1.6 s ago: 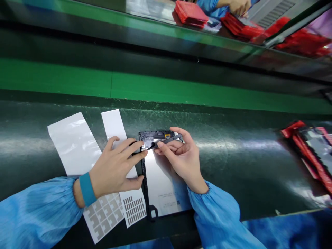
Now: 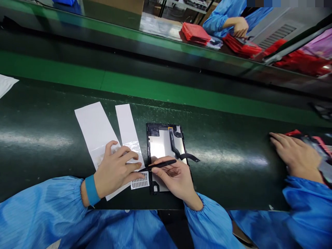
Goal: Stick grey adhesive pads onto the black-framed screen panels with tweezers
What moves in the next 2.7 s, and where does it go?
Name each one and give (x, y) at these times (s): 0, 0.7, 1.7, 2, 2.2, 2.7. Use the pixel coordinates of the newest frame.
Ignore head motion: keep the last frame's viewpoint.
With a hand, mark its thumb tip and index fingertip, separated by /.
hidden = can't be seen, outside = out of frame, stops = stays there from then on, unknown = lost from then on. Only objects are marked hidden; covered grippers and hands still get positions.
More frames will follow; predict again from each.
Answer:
black tweezers: (159, 165) (168, 136) (168, 136) (168, 136) (175, 131) (194, 148)
left hand: (146, 174)/(140, 167) (153, 161)/(152, 154) (154, 160)/(151, 144) (156, 162)/(151, 144) (156, 163)/(151, 144) (153, 160)/(151, 142)
right hand: (152, 169)/(154, 165) (164, 138)/(166, 136) (163, 137)/(165, 136) (163, 137)/(165, 136) (176, 129)/(175, 130) (185, 140)/(185, 142)

